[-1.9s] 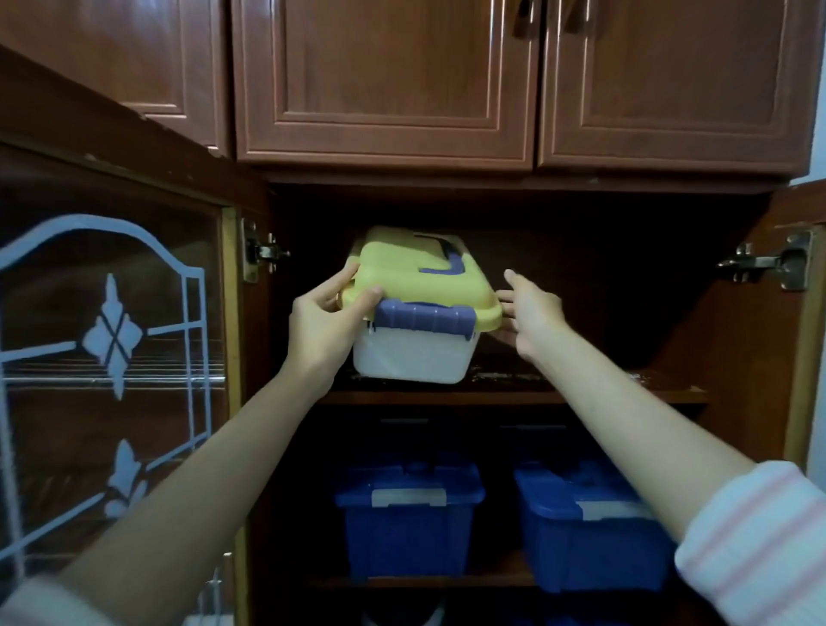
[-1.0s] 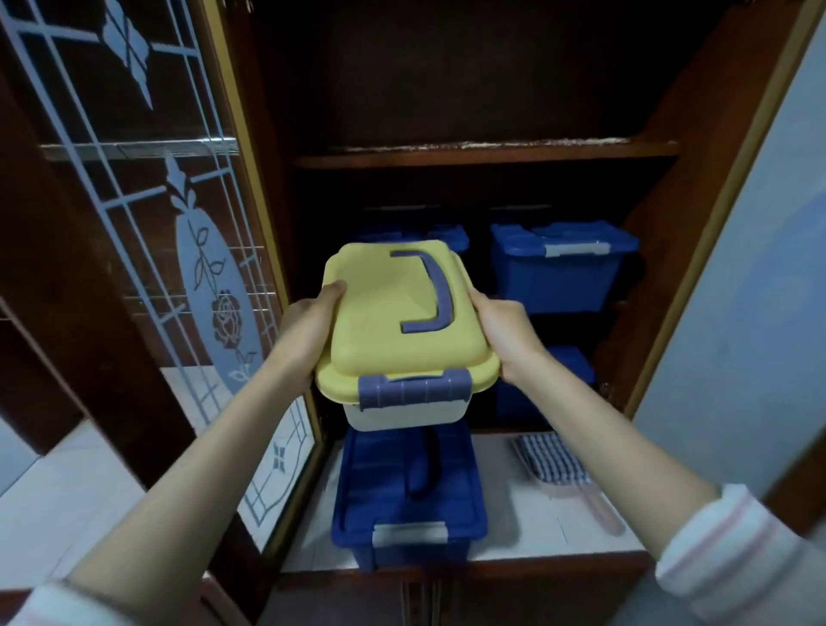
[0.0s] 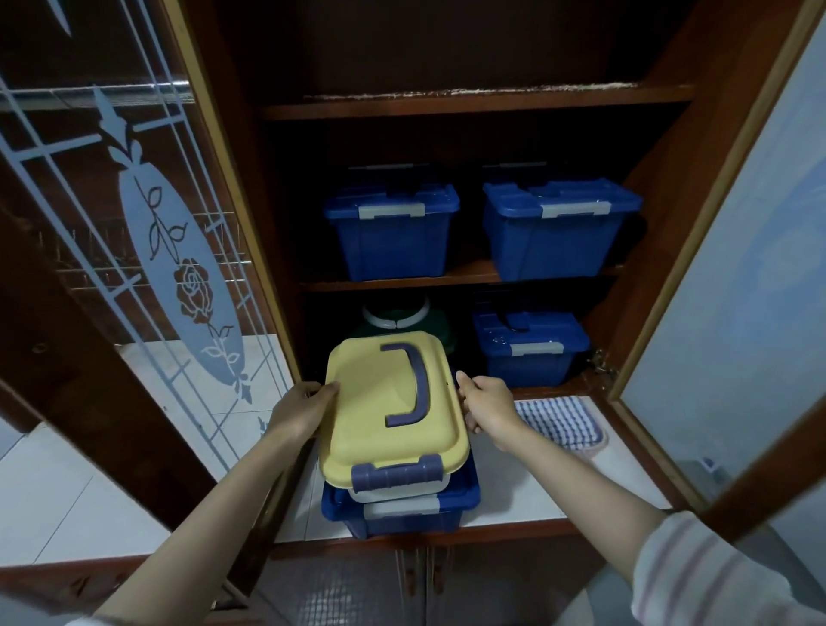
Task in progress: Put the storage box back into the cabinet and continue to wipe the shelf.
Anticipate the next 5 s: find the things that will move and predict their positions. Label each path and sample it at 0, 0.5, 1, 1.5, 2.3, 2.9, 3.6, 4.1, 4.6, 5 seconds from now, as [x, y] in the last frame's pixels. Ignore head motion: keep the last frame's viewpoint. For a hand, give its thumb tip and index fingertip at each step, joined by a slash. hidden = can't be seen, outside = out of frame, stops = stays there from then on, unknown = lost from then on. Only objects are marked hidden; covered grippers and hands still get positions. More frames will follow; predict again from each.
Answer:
small pink dustpan: [570, 439] [570, 439] [570, 439] [566, 439] [563, 470] [552, 373] [376, 387] [368, 392] [364, 381] [374, 361]
blue and white checked cloth: [558, 422] [558, 422] [558, 422] [558, 422] [561, 450] [543, 346] [375, 359] [358, 361] [355, 349] [470, 222]
left hand: [336, 378]/[322, 382] [460, 338]/[453, 326] [565, 444]/[570, 444] [543, 449]/[533, 457] [526, 457]/[517, 465] [505, 358]/[501, 373] [318, 381]/[320, 398] [322, 379]/[326, 399] [304, 328]/[304, 351] [329, 204]/[340, 205]
right hand: [461, 372]/[462, 397] [551, 389]/[549, 408] [612, 457]/[602, 462] [591, 451]/[595, 470] [612, 483]/[608, 489] [610, 368]/[606, 386] [431, 366]/[437, 389] [370, 382]/[389, 362] [378, 352]/[381, 354] [478, 222]/[468, 226]

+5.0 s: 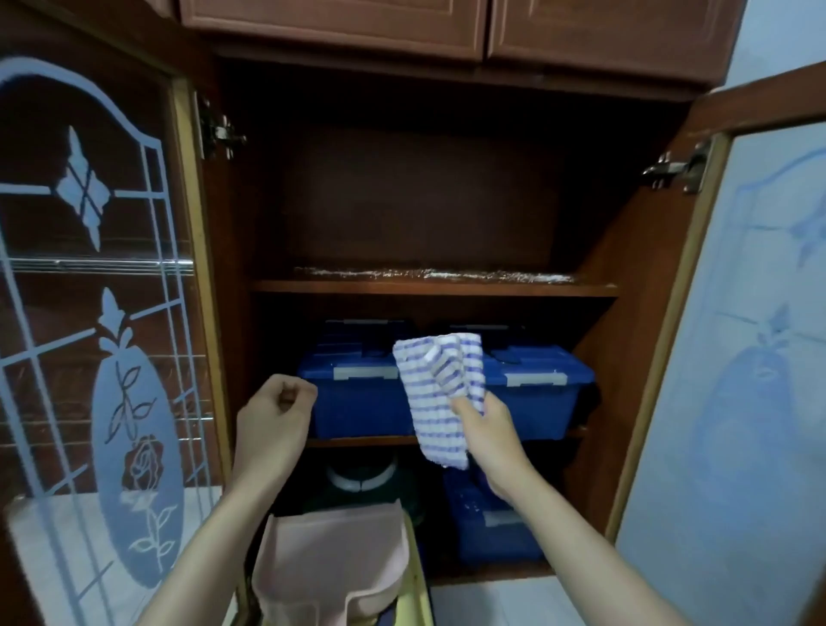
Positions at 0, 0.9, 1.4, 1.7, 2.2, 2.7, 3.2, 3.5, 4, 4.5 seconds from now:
blue and white checked cloth: [441, 392] [622, 259] [580, 228] [567, 258] [533, 269] [484, 254] [556, 248] [526, 258] [505, 252] [521, 256]
white crumbs: [434, 274] [434, 274] [434, 274] [434, 274] [445, 275] stops
left hand: [307, 381]/[318, 383] [444, 260]/[414, 228] [433, 255]/[410, 236] [433, 260]/[418, 236] [436, 259]/[423, 244] [431, 262]/[422, 244] [429, 264]/[414, 263] stops
right hand: [449, 399]/[440, 401] [628, 251]/[626, 253] [595, 243]/[595, 239] [561, 253]/[569, 264] [528, 265]/[527, 272] [491, 252]/[485, 254] [563, 245]/[553, 258] [528, 259]/[528, 267] [508, 241]/[501, 250] [523, 253]/[519, 258]

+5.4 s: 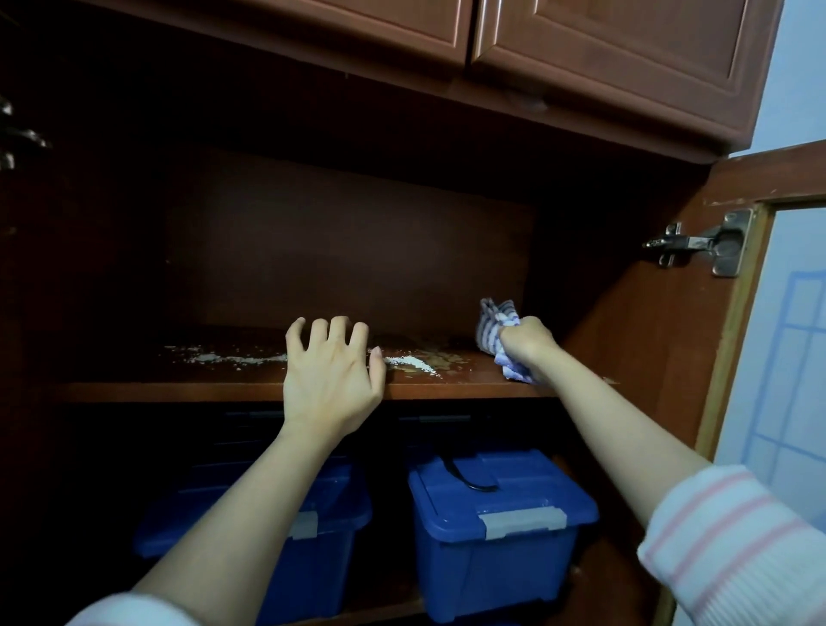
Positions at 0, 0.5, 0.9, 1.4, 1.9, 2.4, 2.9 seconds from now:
blue and white checked cloth: [501, 337] [392, 330] [451, 320] [465, 324] [405, 332] [458, 327] [446, 332]
white crumbs: [400, 363] [236, 359] [395, 363] [395, 363] [389, 361] [375, 360] [375, 360]
left hand: [374, 349]/[351, 349] [373, 348]/[349, 343] [377, 343]/[348, 336] [375, 344]/[347, 340] [374, 342]/[346, 338] [376, 345]/[346, 344] [366, 327]/[348, 315]
right hand: [503, 329]/[497, 341] [388, 322]/[385, 330] [457, 309]/[447, 320] [475, 311]/[471, 323] [411, 320]/[404, 329] [461, 317]/[456, 329] [440, 318]/[444, 322]

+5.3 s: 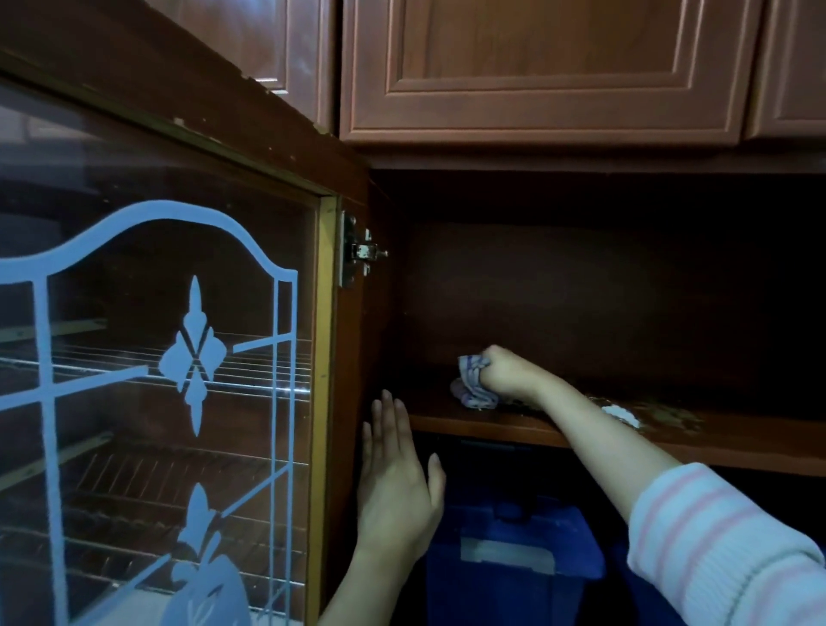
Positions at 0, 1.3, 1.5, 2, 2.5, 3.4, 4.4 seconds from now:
blue and white checked cloth: [475, 382] [527, 398] [547, 353] [474, 391] [574, 339] [726, 378] [621, 369]
left hand: [421, 432]/[380, 381] [434, 451]/[389, 387] [444, 461]/[390, 392] [438, 468]/[388, 397] [453, 437]/[405, 381] [579, 406]/[526, 358] [566, 398]/[521, 360]
right hand: [473, 373]/[476, 385] [543, 385]/[542, 395] [556, 351]/[551, 355] [485, 375]/[484, 393] [593, 338]/[592, 344] [727, 356]/[735, 386] [622, 348]/[611, 371]

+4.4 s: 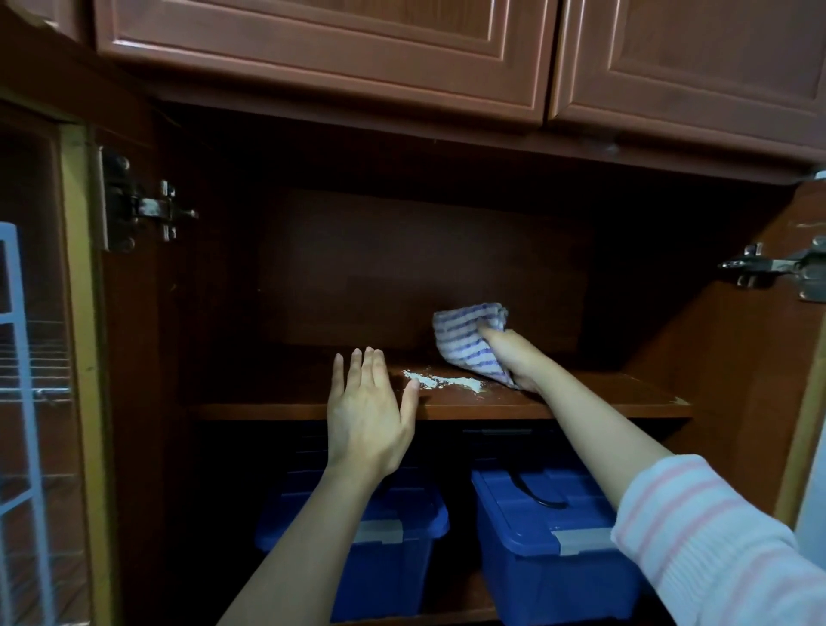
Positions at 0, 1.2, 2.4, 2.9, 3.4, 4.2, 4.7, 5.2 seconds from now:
blue and white checked cloth: [471, 339] [414, 346] [455, 334] [492, 348] [474, 350] [519, 340] [466, 353] [554, 356]
left hand: [413, 371]/[375, 336] [416, 378]/[377, 336] [412, 368]/[375, 340] [411, 368]/[374, 342] [410, 369]/[375, 342] [409, 370]/[377, 343] [410, 373]/[378, 347] [418, 405]/[384, 361]
right hand: [471, 320]/[464, 342] [410, 327]/[408, 348] [457, 315]/[445, 329] [492, 333]/[493, 362] [461, 351]/[471, 372] [524, 318]/[515, 340] [472, 342]/[477, 376] [580, 319]/[550, 335]

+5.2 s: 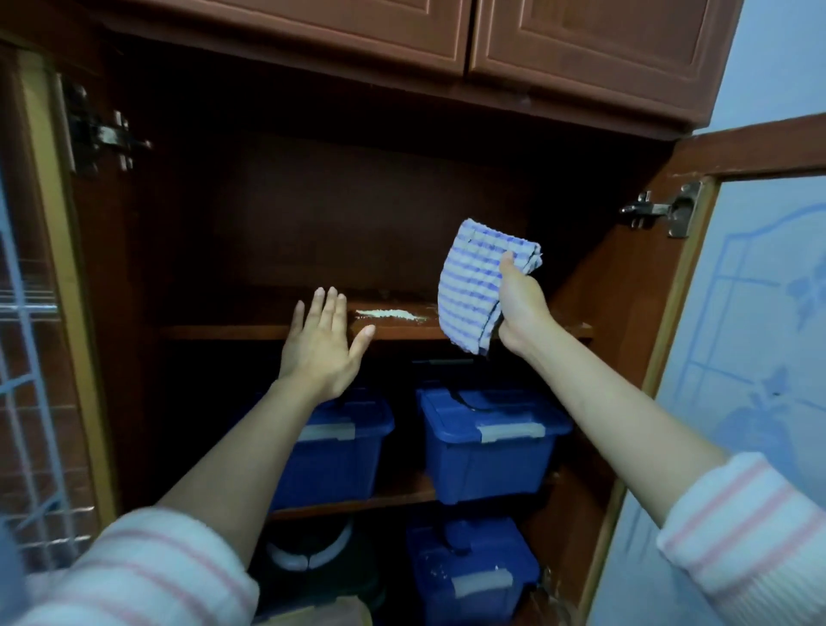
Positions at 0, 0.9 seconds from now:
blue and white checked cloth: [480, 283] [408, 495]
left hand: [366, 324]/[338, 291] outside
right hand: [501, 250]/[479, 265] [420, 443]/[400, 459]

